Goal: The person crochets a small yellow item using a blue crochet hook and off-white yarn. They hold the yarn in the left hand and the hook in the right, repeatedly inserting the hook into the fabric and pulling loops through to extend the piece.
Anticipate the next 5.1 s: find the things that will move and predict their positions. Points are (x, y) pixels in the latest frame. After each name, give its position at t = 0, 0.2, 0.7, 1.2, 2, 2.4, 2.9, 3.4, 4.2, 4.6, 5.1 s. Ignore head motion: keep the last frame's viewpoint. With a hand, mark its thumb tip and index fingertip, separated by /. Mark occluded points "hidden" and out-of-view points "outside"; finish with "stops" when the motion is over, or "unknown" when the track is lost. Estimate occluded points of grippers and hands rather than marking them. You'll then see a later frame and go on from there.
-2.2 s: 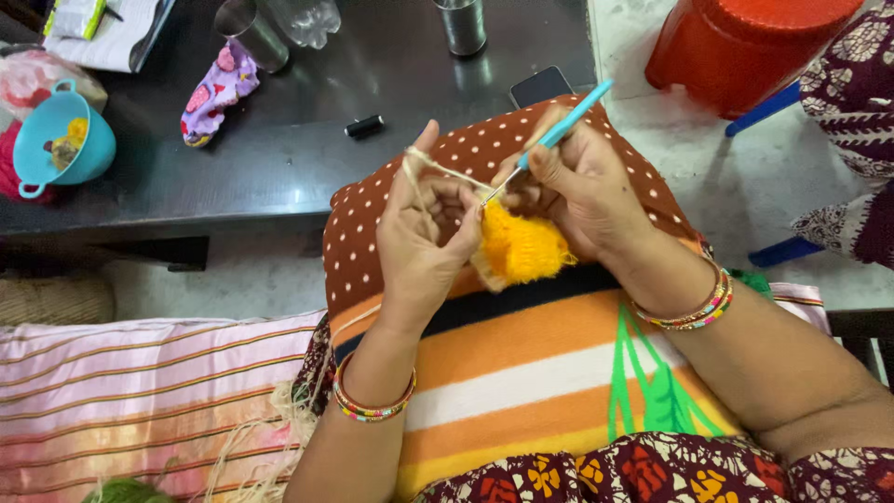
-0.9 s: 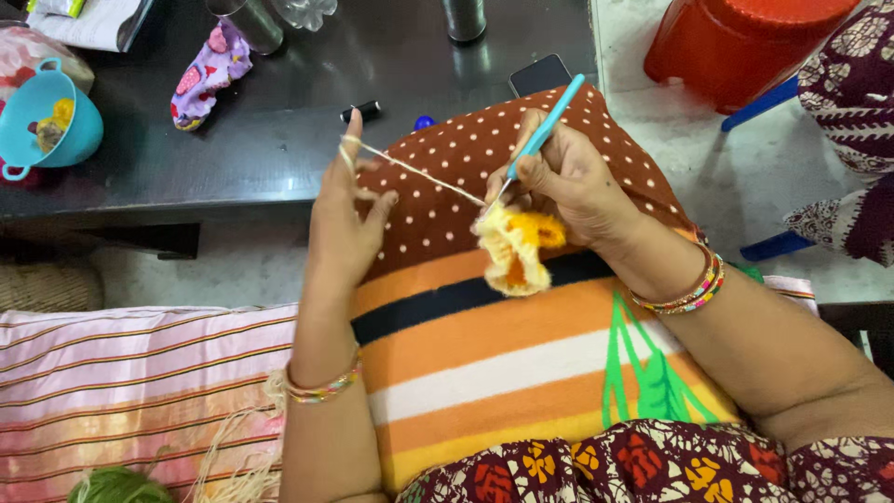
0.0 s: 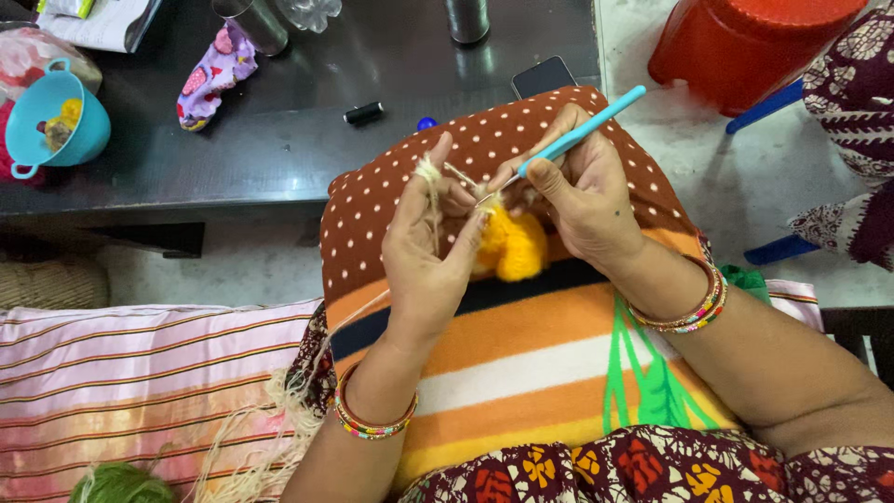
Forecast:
blue crochet hook: (562, 145) (559, 139) (569, 147) (542, 144) (564, 148) (594, 193) (530, 260) (562, 179) (569, 187) (578, 172) (565, 147)
small yellow crochet piece with cream edge: (510, 242) (508, 237) (494, 241) (518, 251) (529, 259) (513, 252) (493, 247) (515, 255) (518, 251) (520, 262) (504, 274)
off-white yarn: (429, 175) (423, 172) (424, 178) (431, 181) (439, 175) (433, 174) (431, 183) (451, 194) (421, 180) (427, 179) (440, 187)
left hand: (488, 214)/(441, 134) (486, 221)/(436, 137) (476, 216)/(444, 145) (488, 226)/(449, 151) (489, 226)/(458, 147) (480, 218)/(449, 147) (484, 220)/(444, 153) (486, 227)/(476, 177) (491, 226)/(431, 145) (487, 227)/(434, 146) (484, 221)/(467, 159)
right hand: (534, 157)/(546, 147) (534, 152)/(549, 145) (531, 171)/(550, 160) (535, 159)/(534, 160) (542, 159)/(549, 165) (531, 202)/(557, 183) (512, 244)/(537, 252) (522, 188)/(546, 170) (529, 199)/(550, 182) (537, 189)/(554, 171) (555, 158)/(555, 146)

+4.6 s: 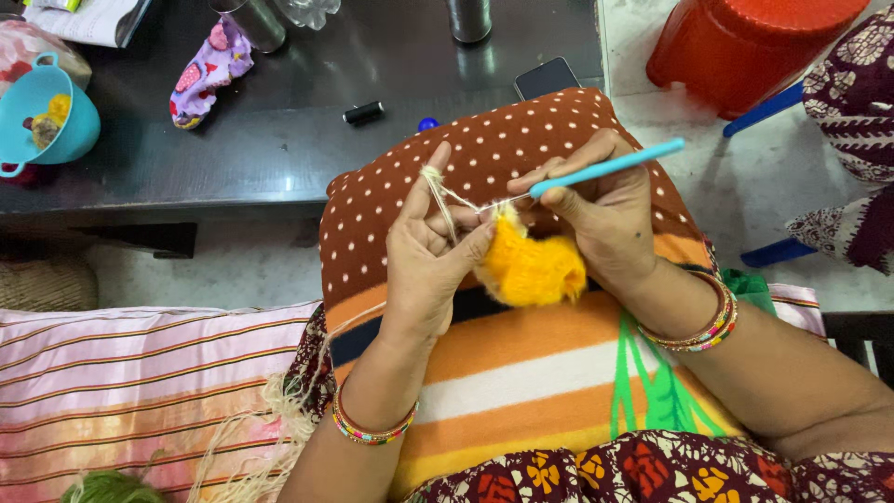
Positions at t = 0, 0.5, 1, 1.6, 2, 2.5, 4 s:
blue crochet hook: (587, 173) (574, 148) (574, 166) (548, 270) (571, 155) (569, 203) (599, 211)
small yellow crochet piece with cream edge: (527, 264) (509, 276) (520, 263) (502, 267) (514, 259) (516, 261) (506, 262)
off-white yarn: (432, 179) (445, 187) (456, 191) (420, 176) (428, 174) (434, 174) (397, 172)
left hand: (493, 229)/(439, 145) (490, 222)/(473, 159) (493, 231)/(480, 164) (485, 225)/(431, 146) (489, 217)/(442, 137) (495, 222)/(449, 143) (477, 218)/(405, 135)
right hand: (545, 191)/(563, 173) (564, 159)/(563, 146) (540, 185)/(554, 171) (526, 242)/(519, 237) (543, 172)/(551, 167) (518, 209)/(540, 197) (537, 215)/(555, 202)

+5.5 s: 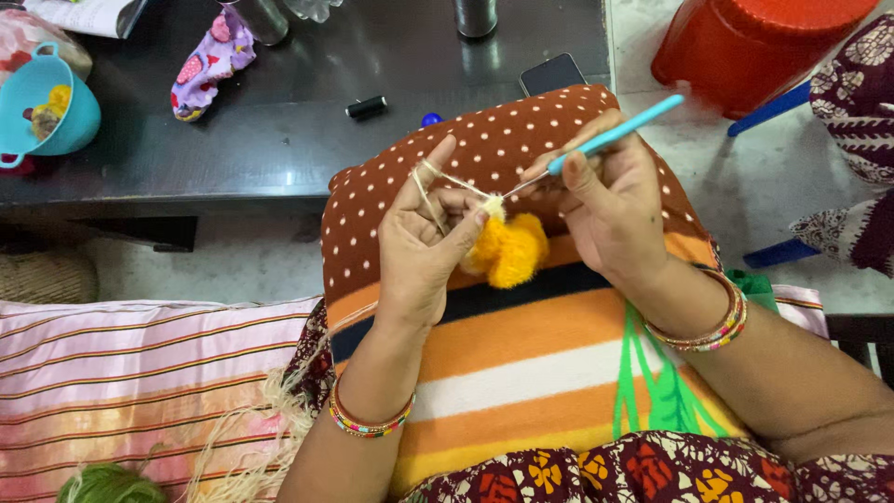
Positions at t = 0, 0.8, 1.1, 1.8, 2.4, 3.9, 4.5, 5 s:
blue crochet hook: (595, 142) (599, 158) (563, 254) (557, 234) (581, 159) (513, 148) (519, 135) (521, 146)
small yellow crochet piece with cream edge: (506, 247) (504, 262) (511, 262) (504, 257) (495, 257) (478, 221) (479, 226) (477, 231)
off-white yarn: (420, 170) (420, 168) (441, 183) (434, 190) (414, 179) (391, 179) (386, 170) (379, 171)
left hand: (485, 214)/(449, 140) (476, 212)/(439, 138) (491, 220)/(468, 153) (491, 222)/(474, 174) (494, 214)/(427, 132) (445, 216)/(390, 146) (467, 216)/(381, 142) (451, 206)/(376, 135)
right hand: (574, 156)/(579, 153) (543, 183)/(564, 163) (537, 226)/(508, 210) (515, 219)/(533, 218) (550, 166)/(561, 160) (482, 166)/(497, 154) (489, 154)/(501, 140) (484, 167)/(502, 148)

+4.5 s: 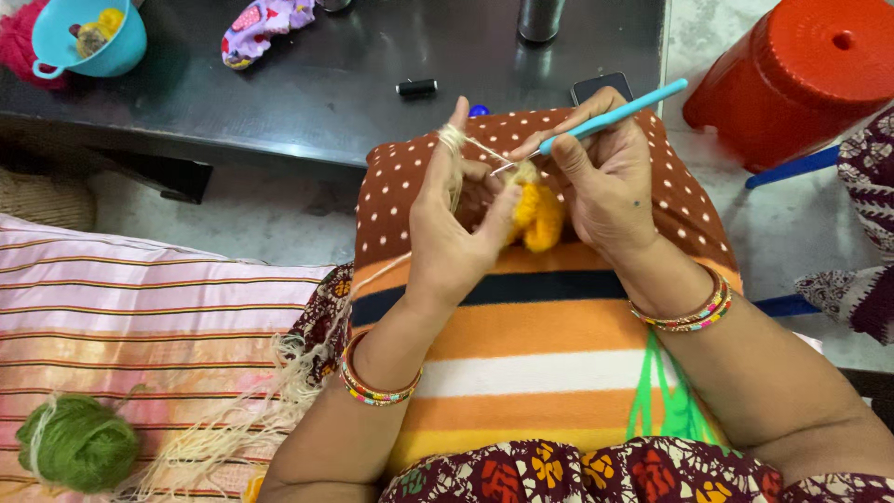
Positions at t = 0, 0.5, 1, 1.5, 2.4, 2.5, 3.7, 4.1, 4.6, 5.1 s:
blue crochet hook: (592, 124) (592, 135) (562, 220) (592, 137) (609, 124) (596, 138) (582, 166) (622, 130) (589, 159) (568, 220)
small yellow crochet piece with cream edge: (532, 208) (528, 213) (520, 240) (527, 239) (505, 241) (509, 242) (504, 238) (497, 244) (502, 252) (498, 233)
off-white yarn: (451, 137) (443, 138) (461, 162) (454, 154) (456, 156) (457, 153) (450, 154) (447, 160) (449, 158) (407, 145)
left hand: (520, 197)/(453, 108) (506, 185)/(449, 101) (503, 188)/(482, 133) (510, 184)/(483, 137) (507, 190)/(488, 130) (510, 192)/(485, 129) (515, 200)/(474, 120) (496, 191)/(477, 137) (505, 201)/(472, 127) (503, 185)/(424, 106)
right hand: (560, 137)/(571, 128) (553, 149)/(570, 136) (523, 195)/(534, 197) (560, 147)/(576, 139) (585, 132)/(590, 129) (567, 143)/(580, 134) (531, 165)/(555, 160) (581, 139)/(590, 140) (552, 166)/(565, 161) (528, 201)/(537, 198)

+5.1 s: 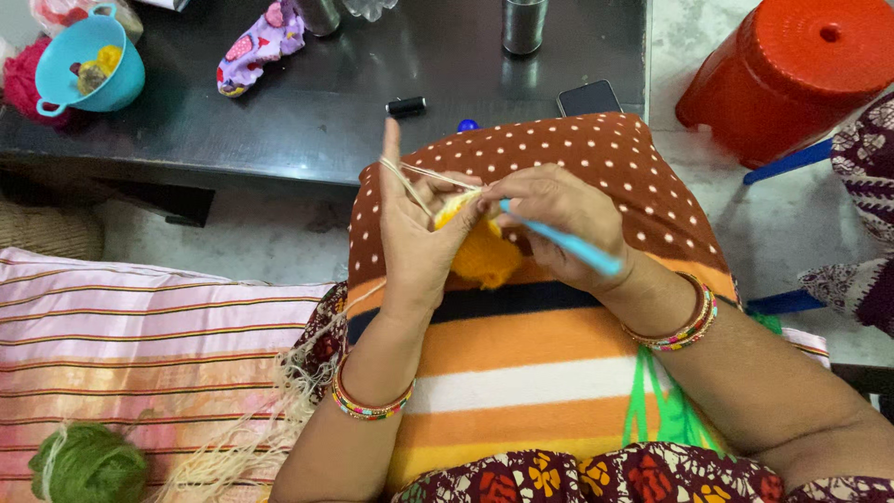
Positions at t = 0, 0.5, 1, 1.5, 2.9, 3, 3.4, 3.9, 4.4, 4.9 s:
blue crochet hook: (548, 232) (547, 220) (555, 190) (590, 144) (568, 176) (546, 221) (578, 140) (591, 208) (543, 238) (564, 188)
small yellow crochet piece with cream edge: (482, 246) (494, 259) (485, 257) (475, 258) (481, 255) (484, 263) (475, 263) (487, 265) (484, 259) (486, 254)
off-white yarn: (390, 165) (432, 183) (431, 184) (414, 166) (425, 179) (425, 181) (427, 175) (431, 179) (408, 176) (445, 180)
left hand: (484, 199)/(405, 125) (494, 214)/(461, 142) (496, 215)/(452, 143) (480, 212)/(437, 133) (495, 213)/(450, 139) (497, 219)/(459, 144) (473, 212)/(467, 146) (481, 211)/(473, 155) (484, 208)/(437, 134) (501, 216)/(473, 145)
right hand: (508, 215)/(515, 211) (524, 206)/(525, 206) (508, 195)/(528, 189) (543, 175)/(556, 157) (519, 182)/(546, 173) (519, 204)/(527, 199) (551, 164)/(559, 159) (533, 211)/(561, 195) (516, 213)/(515, 215) (511, 187)/(538, 179)

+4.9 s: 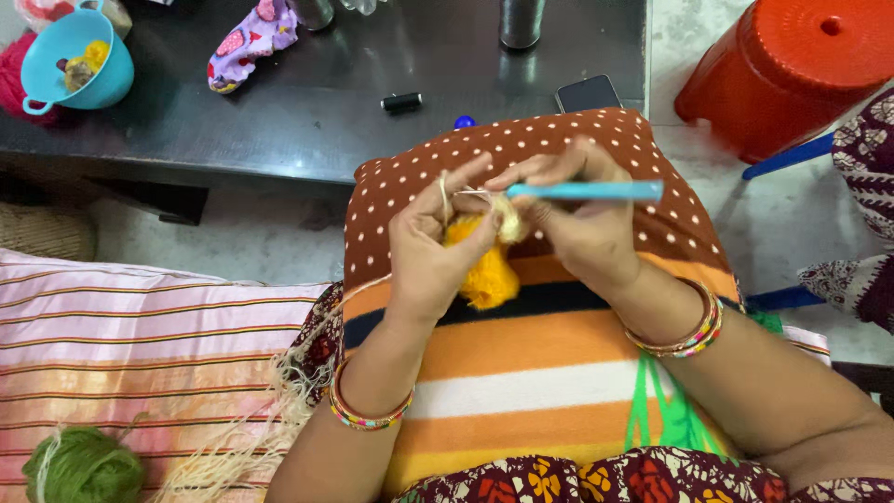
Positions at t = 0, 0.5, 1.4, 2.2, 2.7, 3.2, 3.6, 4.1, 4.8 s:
blue crochet hook: (566, 191) (597, 144) (618, 188) (577, 257) (548, 236) (556, 213) (588, 141) (542, 257) (576, 208)
small yellow crochet piece with cream edge: (486, 258) (471, 262) (469, 258) (467, 241) (483, 267) (475, 255) (474, 262) (483, 256) (486, 261)
off-white yarn: (443, 182) (418, 174) (414, 178) (393, 171) (433, 185) (434, 182) (425, 176) (414, 181) (429, 184)
left hand: (501, 219)/(472, 146) (486, 213)/(449, 131) (474, 210)/(454, 144) (485, 210)/(414, 129) (490, 219)/(466, 149) (501, 222)/(459, 143) (475, 216)/(466, 145) (481, 211)/(443, 135) (492, 220)/(463, 146)
right hand: (511, 190)/(539, 181) (571, 152)/(578, 147) (552, 204)/(577, 182) (528, 226)/(522, 231) (522, 219)/(526, 221) (518, 207)/(532, 203) (560, 163)/(568, 156) (514, 232)/(519, 234) (525, 197)/(541, 191)

